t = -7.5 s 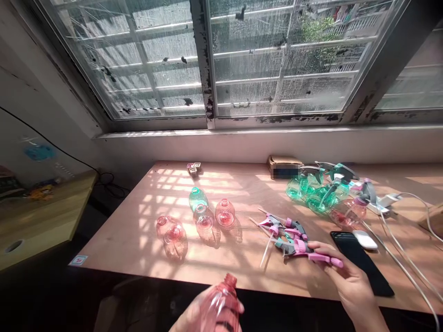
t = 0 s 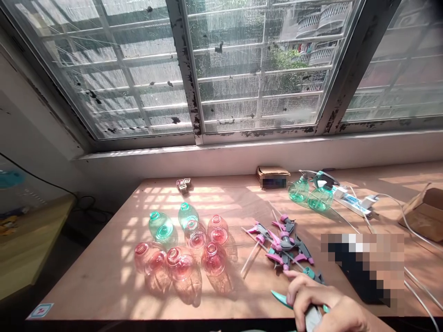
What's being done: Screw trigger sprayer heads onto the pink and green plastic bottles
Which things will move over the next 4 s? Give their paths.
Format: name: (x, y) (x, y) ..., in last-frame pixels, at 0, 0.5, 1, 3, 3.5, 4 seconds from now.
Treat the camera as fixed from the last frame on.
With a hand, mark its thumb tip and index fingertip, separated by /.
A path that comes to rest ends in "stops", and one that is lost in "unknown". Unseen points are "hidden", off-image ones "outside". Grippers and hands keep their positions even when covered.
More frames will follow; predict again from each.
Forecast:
green plastic bottle: hidden hidden (207, 200) (208, 214) stops
teal and grey trigger sprayer: (305, 312) (301, 261) (294, 247) (294, 243) (294, 243) hidden
green plastic bottle: (319, 198) (319, 198) (319, 198) (284, 323) hidden hidden
teal and grey trigger sprayer: (325, 180) (325, 180) (325, 180) (276, 287) (290, 277) (300, 270)
right hand: outside (312, 269)/(297, 259) (292, 270)/(293, 247) (271, 302)/(266, 285) unknown

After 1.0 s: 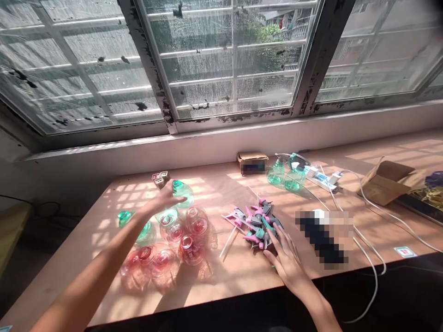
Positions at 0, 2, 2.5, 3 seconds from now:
green plastic bottle: (182, 195) (184, 209) stops
green plastic bottle: (293, 181) (254, 303) hidden hidden
teal and grey trigger sprayer: (298, 162) (238, 277) (258, 262) (270, 252)
left hand: (189, 194)/(181, 184) (260, 296)/(264, 278) unknown
right hand: (267, 250)/(267, 230) (237, 290)/(235, 274) unknown

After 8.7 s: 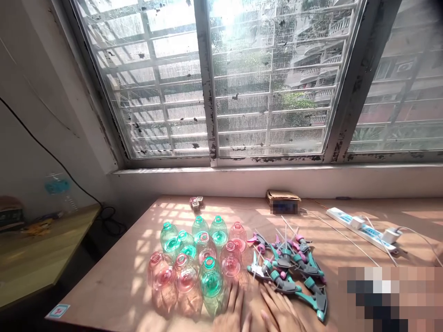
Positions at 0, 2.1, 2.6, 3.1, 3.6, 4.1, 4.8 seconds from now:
green plastic bottle: (210, 279) (210, 279) (210, 279) (210, 279) (224, 296) (231, 289) (243, 288)
teal and grey trigger sprayer: hidden hidden hidden hidden hidden (327, 299) (303, 295)

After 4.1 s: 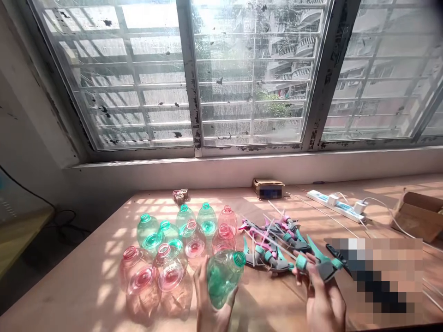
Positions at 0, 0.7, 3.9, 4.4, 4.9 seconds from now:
green plastic bottle: (223, 276) (236, 274) (235, 267) (238, 268) (231, 274)
teal and grey trigger sprayer: (320, 267) (297, 269) (278, 275) (283, 273) (276, 278)
left hand: (226, 280)/(208, 256) (233, 289)/(217, 258) (234, 284)/(213, 256) (227, 275)/(220, 257) (225, 276)/(208, 259)
right hand: (309, 262)/(303, 248) (284, 271)/(282, 266) (259, 275)/(259, 277) (263, 267)/(264, 274) (255, 274)/(256, 278)

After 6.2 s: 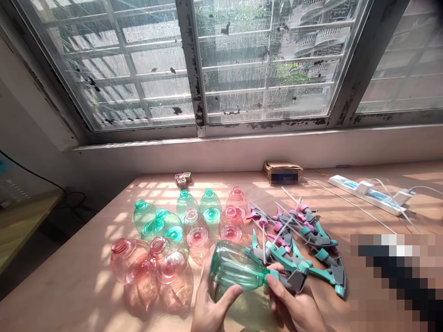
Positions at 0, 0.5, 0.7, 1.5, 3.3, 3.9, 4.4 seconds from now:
left hand: (234, 278)/(215, 248) (237, 282)/(216, 248) (241, 283)/(217, 246) (239, 283)/(221, 248) (242, 283)/(224, 248) stops

